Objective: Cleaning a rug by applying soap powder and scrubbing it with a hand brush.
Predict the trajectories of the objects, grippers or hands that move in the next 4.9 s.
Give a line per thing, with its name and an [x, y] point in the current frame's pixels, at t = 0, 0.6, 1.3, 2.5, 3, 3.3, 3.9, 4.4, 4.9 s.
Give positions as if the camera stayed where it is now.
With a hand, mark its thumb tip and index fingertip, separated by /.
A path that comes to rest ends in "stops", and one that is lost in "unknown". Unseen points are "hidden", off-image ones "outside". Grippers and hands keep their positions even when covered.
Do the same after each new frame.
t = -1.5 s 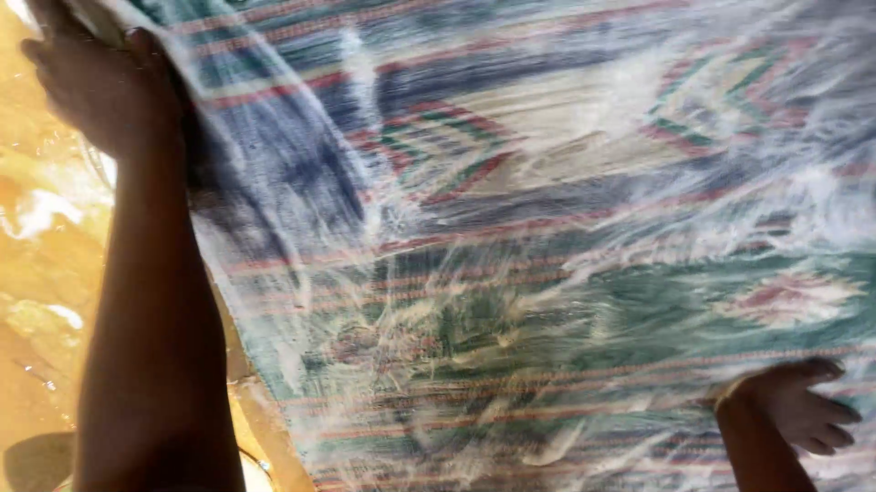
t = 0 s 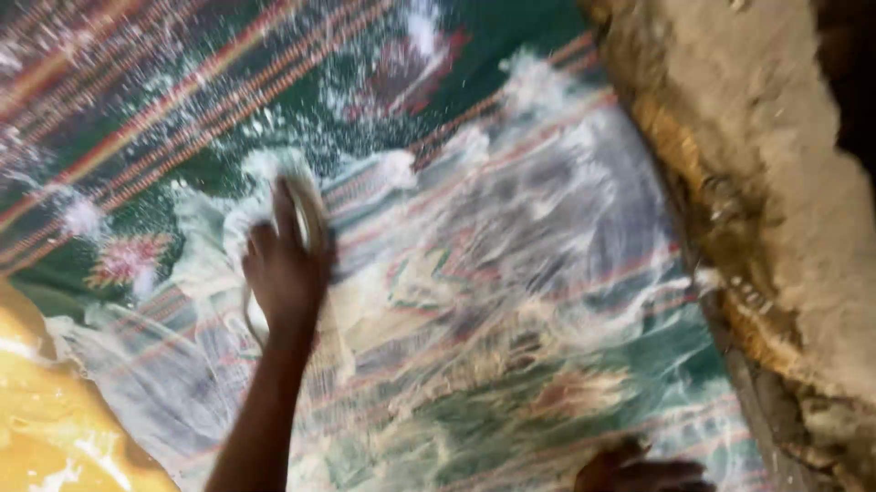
beige and white hand scrub brush: [285, 253] [292, 177] [443, 282] [373, 106] [474, 237] [423, 114] [405, 86] [372, 82] [427, 239]
left hand: [342, 227]/[296, 189] [331, 159]/[275, 111] [296, 214]/[267, 202] [240, 206]/[191, 191] [241, 202]/[194, 190] [239, 197]/[190, 185] [237, 202]/[192, 187] [236, 200]/[186, 188] [245, 199]/[192, 184]
right hand: [650, 384]/[702, 414] [631, 433]/[693, 460] [405, 307]/[472, 228] [389, 120]/[349, 64] [469, 259]/[474, 209] [430, 130]/[418, 70] [399, 121]/[395, 47] [374, 106]/[354, 42] [415, 257]/[412, 211]

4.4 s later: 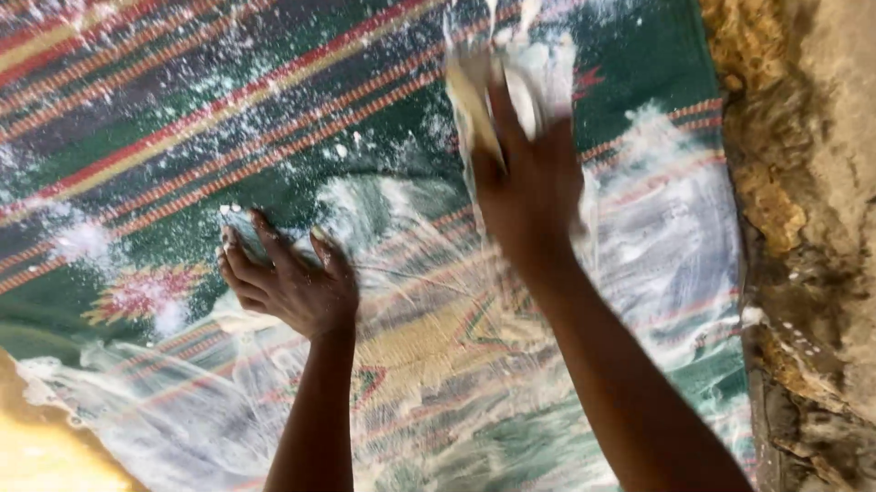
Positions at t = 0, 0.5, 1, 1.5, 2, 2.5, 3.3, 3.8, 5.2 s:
beige and white hand scrub brush: [498, 120] [522, 281] [544, 387] [464, 250] [409, 80] [404, 167] [352, 105] [316, 100] [538, 76]
left hand: [311, 233]/[251, 216] [319, 229]/[257, 212] [314, 224]/[255, 207] [312, 223]/[251, 207] [314, 223]/[255, 207] [310, 224]/[250, 206] [311, 229]/[255, 212] [291, 238]/[252, 210] [289, 243]/[251, 212]
right hand: [485, 140]/[498, 79] [500, 295]/[511, 253] [528, 411]/[533, 365] [449, 270]/[441, 219] [381, 111]/[376, 28] [391, 191]/[387, 126] [327, 133]/[319, 64] [315, 130]/[282, 70] [550, 5]/[558, 17]

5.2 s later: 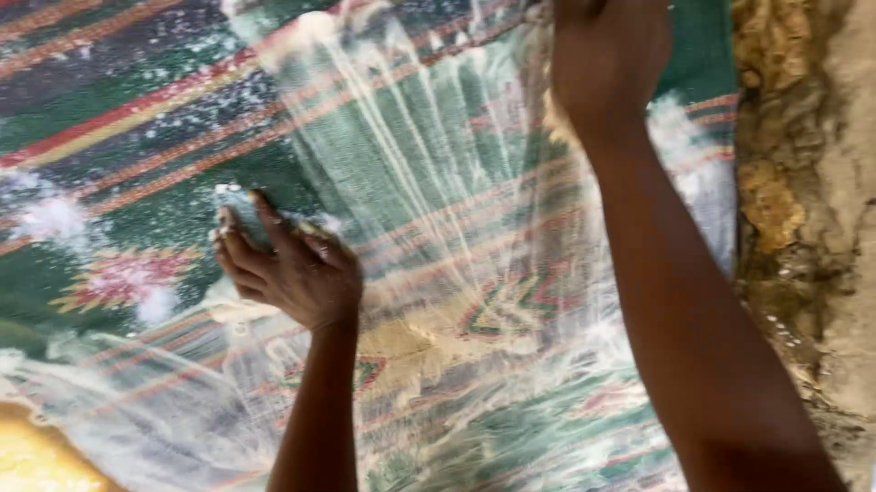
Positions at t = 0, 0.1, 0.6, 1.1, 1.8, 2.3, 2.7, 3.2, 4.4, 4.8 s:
beige and white hand scrub brush: [568, 61] [606, 139] [640, 65] [625, 170] [573, 150] [574, 373] [592, 39] [359, 174] [176, 146] [124, 161]
left hand: [299, 230]/[254, 195] [301, 227]/[260, 194] [300, 225]/[255, 194] [317, 233]/[264, 200] [304, 231]/[254, 199] [308, 228]/[262, 198] [306, 222]/[261, 192] [311, 207]/[254, 184] [213, 64]/[189, 53] [165, 91]/[112, 71]
right hand: outside [582, 151]/[616, 99] [644, 50]/outside [603, 199]/[626, 142] [565, 162]/[586, 107] [556, 392]/[586, 348] outside [338, 198]/[346, 137] [453, 392]/[492, 355] [450, 392]/[488, 357]

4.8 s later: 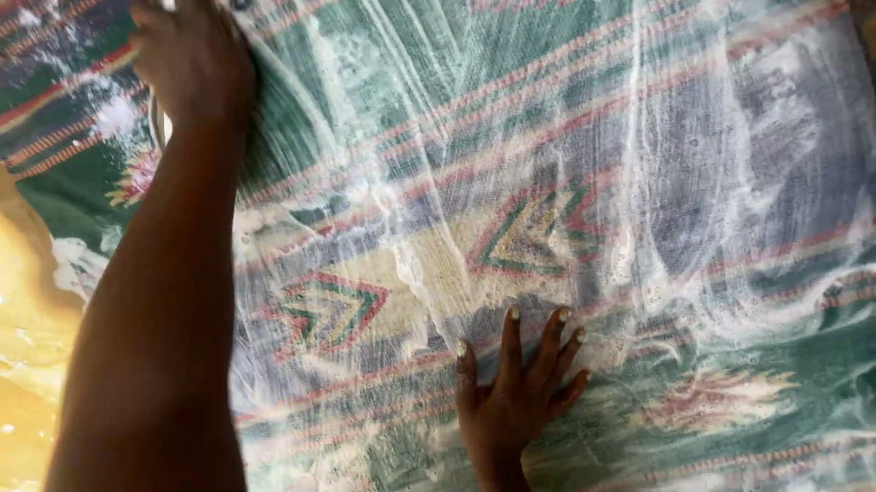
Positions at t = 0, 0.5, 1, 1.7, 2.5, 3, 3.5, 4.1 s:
beige and white hand scrub brush: [178, 75] [197, 103] [293, 214] [314, 154] [278, 98] [301, 171] [246, 275] [180, 192]
left hand: [213, 12]/outside [238, 64]/[187, 16] [315, 170]/[310, 116] [338, 122]/[330, 60] [408, 141]/[415, 86] [344, 128]/[346, 87] [297, 232]/[248, 192] [213, 158]/[145, 111]

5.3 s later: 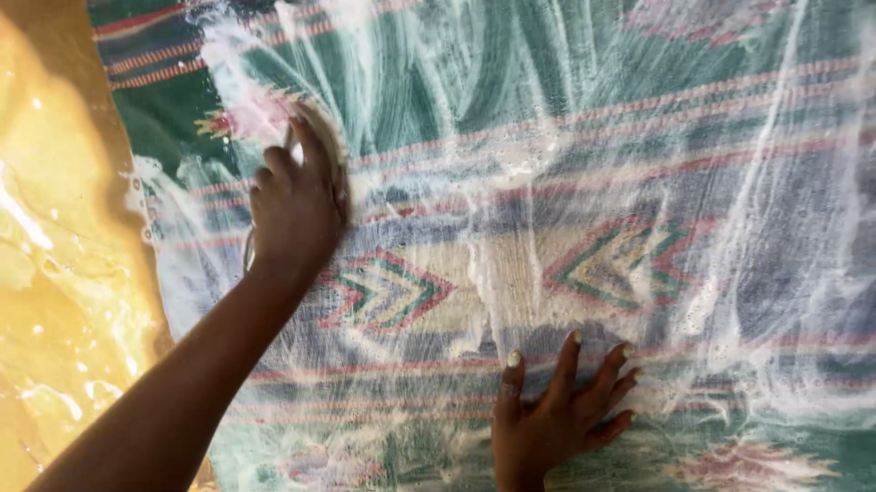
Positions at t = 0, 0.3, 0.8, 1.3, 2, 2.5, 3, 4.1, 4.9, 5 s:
beige and white hand scrub brush: [298, 191] [250, 120] [285, 193] [256, 241] [165, 156] [178, 192] [168, 219] [429, 213] outside outside
left hand: [340, 176]/[295, 118] [276, 70]/[229, 34] [317, 171]/[266, 110] [292, 210]/[236, 166] [178, 118]/[139, 102] [192, 144]/[126, 119] [167, 180]/[133, 170] [461, 169]/[443, 119] outside outside
right hand: [519, 360]/[576, 338] [514, 361]/[570, 336] [512, 361]/[566, 337] [515, 358]/[568, 335] [516, 362]/[577, 339] [520, 362]/[578, 340] [524, 366]/[587, 343] [706, 40]/outside [676, 57]/outside [676, 57]/outside

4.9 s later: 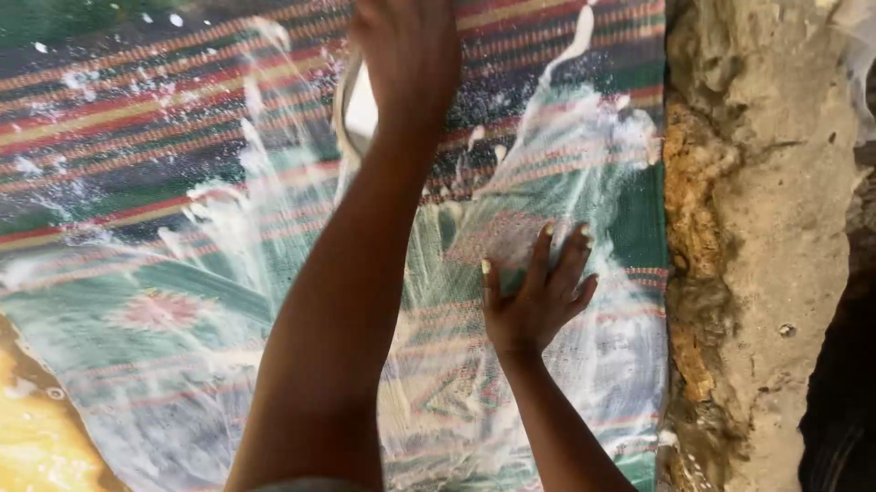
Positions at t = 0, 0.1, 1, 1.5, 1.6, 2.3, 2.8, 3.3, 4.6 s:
beige and white hand scrub brush: [376, 75] [389, 48] [427, 289] [381, 280] [337, 327] [96, 283] [143, 239] [447, 169] [115, 292]
left hand: [440, 34]/outside [445, 27]/outside [457, 263]/[454, 221] [409, 270]/[416, 218] [378, 317]/[358, 266] [120, 230]/[35, 217] [164, 194]/[107, 167] [466, 145]/[465, 93] [139, 279]/[56, 260]
right hand: [483, 266]/[550, 231] [483, 265]/[550, 231] [495, 259]/[544, 229] [500, 263]/[551, 232] [496, 263]/[548, 230] [505, 264]/[558, 232] [515, 266]/[569, 234] [515, 273]/[568, 241] [524, 273]/[577, 242]

